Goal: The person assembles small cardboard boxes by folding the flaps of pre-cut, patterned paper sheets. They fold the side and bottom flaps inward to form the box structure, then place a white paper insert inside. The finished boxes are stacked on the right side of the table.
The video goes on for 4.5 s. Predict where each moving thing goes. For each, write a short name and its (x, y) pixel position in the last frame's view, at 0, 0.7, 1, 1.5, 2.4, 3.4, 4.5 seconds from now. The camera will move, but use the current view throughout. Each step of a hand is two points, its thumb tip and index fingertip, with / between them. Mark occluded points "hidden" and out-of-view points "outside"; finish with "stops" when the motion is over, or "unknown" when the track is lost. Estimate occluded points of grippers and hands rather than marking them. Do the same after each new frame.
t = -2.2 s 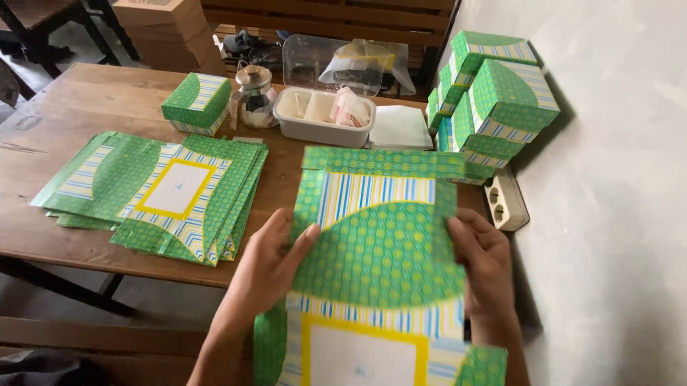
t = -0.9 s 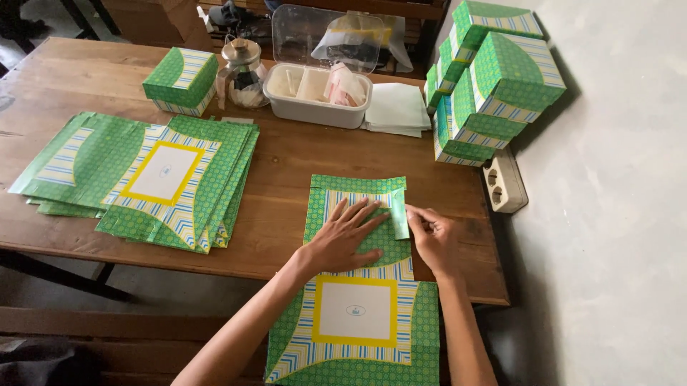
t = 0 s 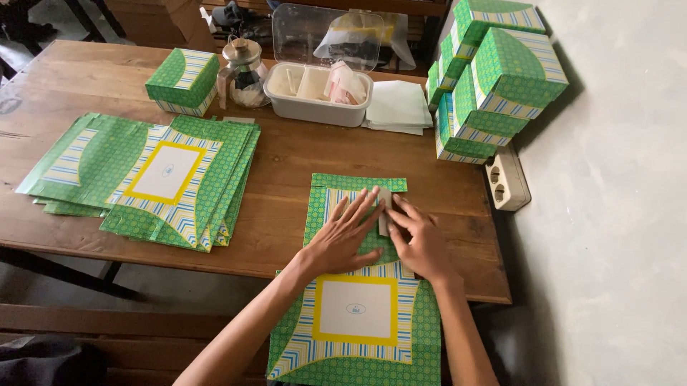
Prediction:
right hand: (390, 227)/(384, 212) (383, 255)/(387, 229) (379, 233)/(387, 214) (371, 206)/(388, 188) (380, 251)/(387, 219) (377, 214)/(387, 194) (380, 215)/(386, 194)

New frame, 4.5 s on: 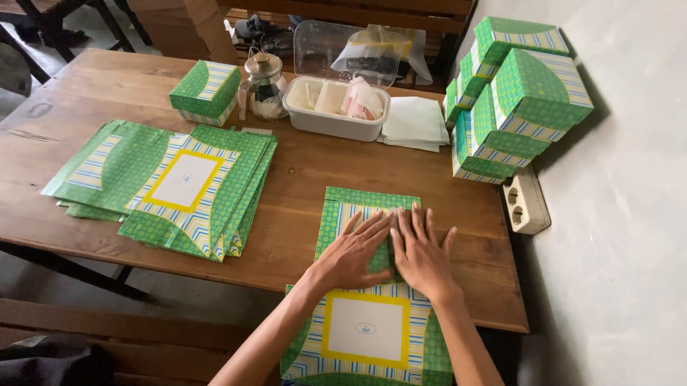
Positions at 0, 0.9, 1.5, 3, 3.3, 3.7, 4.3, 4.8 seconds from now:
green patterned flat box sheet: (367, 293) (371, 294) (384, 281) (383, 276) (383, 275) (382, 275) (382, 275) (384, 269)
left hand: (393, 278)/(396, 224) (355, 253)/(326, 212) (363, 235)/(349, 199) (355, 221)/(342, 198) (365, 221)/(357, 198) (389, 228)/(366, 206) (356, 218)/(362, 210) (356, 226)/(356, 196)
right hand: (392, 233)/(399, 211) (378, 271)/(397, 238) (380, 254)/(400, 229) (356, 244)/(355, 220) (359, 248)/(356, 223) (362, 252)/(373, 215) (360, 239)/(366, 214) (351, 227)/(355, 192)

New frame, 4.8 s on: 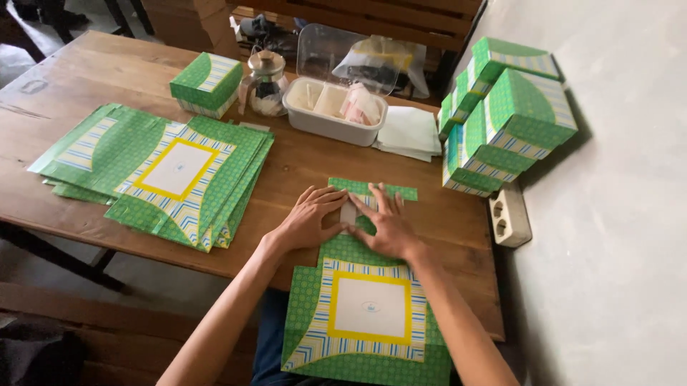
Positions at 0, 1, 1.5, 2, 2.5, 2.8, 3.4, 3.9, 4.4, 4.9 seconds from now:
left hand: (346, 229)/(349, 199) (346, 212)/(345, 185) (344, 202)/(344, 191) (356, 262)/(348, 237) (367, 238)/(349, 218) (371, 223)/(348, 198) (369, 220)/(351, 194) (370, 258)/(349, 232) (372, 229)/(352, 203) (372, 210)/(350, 188)
right hand: (342, 229)/(348, 195) (350, 221)/(349, 201) (349, 221)/(349, 199) (352, 224)/(351, 201) (353, 223)/(351, 200) (363, 231)/(351, 199) (354, 226)/(354, 203) (362, 221)/(351, 200) (362, 222)/(352, 199) (359, 220)/(357, 210)

